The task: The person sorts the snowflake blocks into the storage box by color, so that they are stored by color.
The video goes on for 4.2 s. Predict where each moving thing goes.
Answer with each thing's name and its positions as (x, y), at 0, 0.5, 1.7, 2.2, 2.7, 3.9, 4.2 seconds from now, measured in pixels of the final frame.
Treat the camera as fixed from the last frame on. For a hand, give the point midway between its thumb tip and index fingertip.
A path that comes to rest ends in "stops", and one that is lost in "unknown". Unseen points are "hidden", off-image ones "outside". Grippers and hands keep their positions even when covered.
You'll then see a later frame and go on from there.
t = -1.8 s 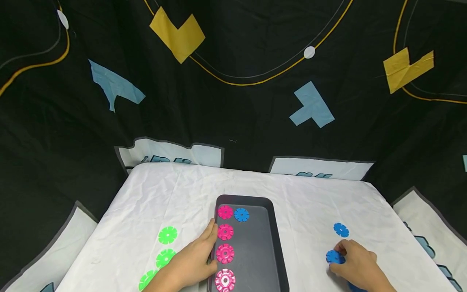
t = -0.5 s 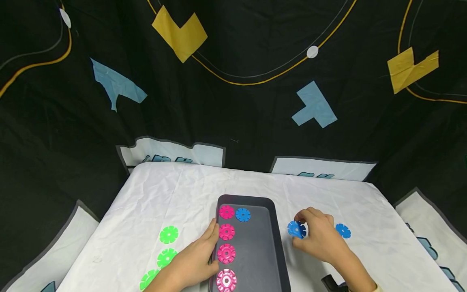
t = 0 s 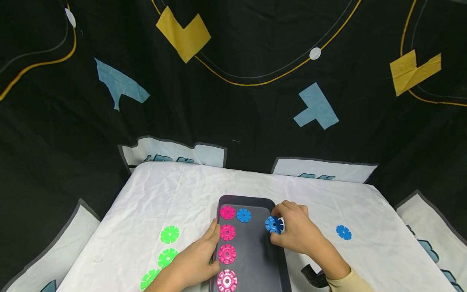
blue snowflake block: (274, 225) (252, 223) (246, 232) stops
right hand: (267, 225) (245, 224) (244, 228) (275, 230) (306, 248) unknown

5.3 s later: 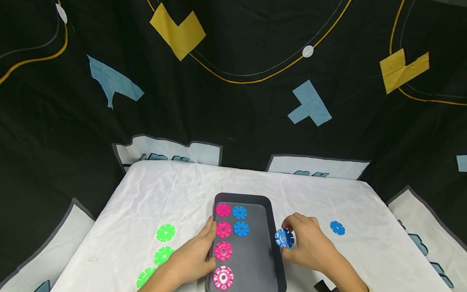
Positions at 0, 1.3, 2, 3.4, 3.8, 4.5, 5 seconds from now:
blue snowflake block: (285, 238) (240, 248) stops
blue snowflake block: (337, 228) (337, 228) (337, 228) (337, 227) (335, 229) (314, 224) (295, 224)
right hand: (278, 239) (234, 249) (271, 220) (331, 229) (328, 232) (307, 225) (289, 224)

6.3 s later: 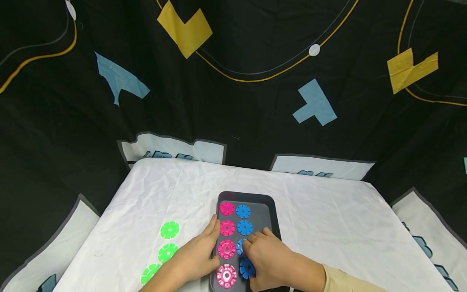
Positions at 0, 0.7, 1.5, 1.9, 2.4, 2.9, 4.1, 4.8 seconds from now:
green snowflake block: (170, 230) (170, 230) (170, 230) (170, 230) (170, 230) (171, 229) (182, 222) (232, 201)
left hand: (214, 236) (214, 237) (214, 236) (215, 228) (177, 210) (170, 226) (180, 221) (230, 202)
right hand: (244, 266) (248, 246) (272, 230) stops

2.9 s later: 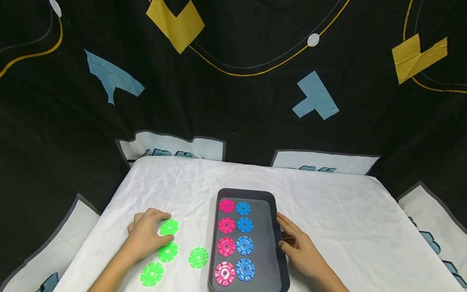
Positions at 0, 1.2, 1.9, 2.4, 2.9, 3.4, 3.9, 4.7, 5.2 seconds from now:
green snowflake block: (169, 228) (180, 221) (230, 200) (264, 203) (263, 210) stops
left hand: (169, 225) (179, 219) (228, 200) (258, 203) (258, 209) (255, 192) (217, 193) (197, 255) (195, 258)

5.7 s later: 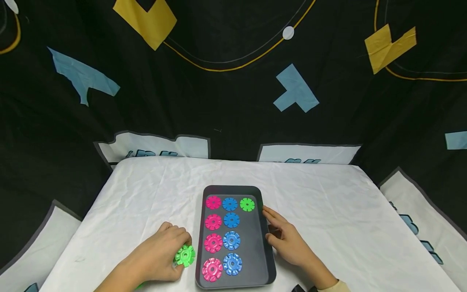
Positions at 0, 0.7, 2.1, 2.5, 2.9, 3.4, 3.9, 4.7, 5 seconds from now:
green snowflake block: (185, 255) (181, 240) (253, 216) (251, 219) stops
left hand: (180, 255) (178, 241) (250, 217) (247, 220) (245, 217) (231, 199) (186, 205) (153, 252) (153, 252)

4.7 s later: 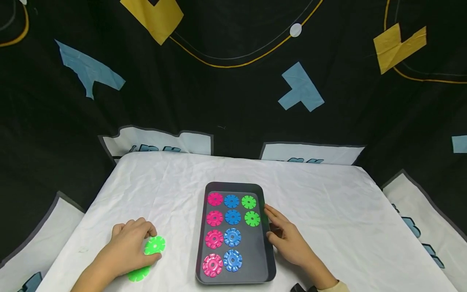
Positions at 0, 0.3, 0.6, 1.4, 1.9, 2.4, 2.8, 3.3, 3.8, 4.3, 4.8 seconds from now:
green snowflake block: (155, 246) (156, 246) (157, 245) (159, 243) (164, 241) (182, 223) (209, 213) (243, 212) (255, 235) stops
left hand: (155, 246) (155, 246) (157, 245) (159, 243) (163, 240) (182, 222) (207, 214) (241, 213) (249, 236) (249, 233) (223, 213)

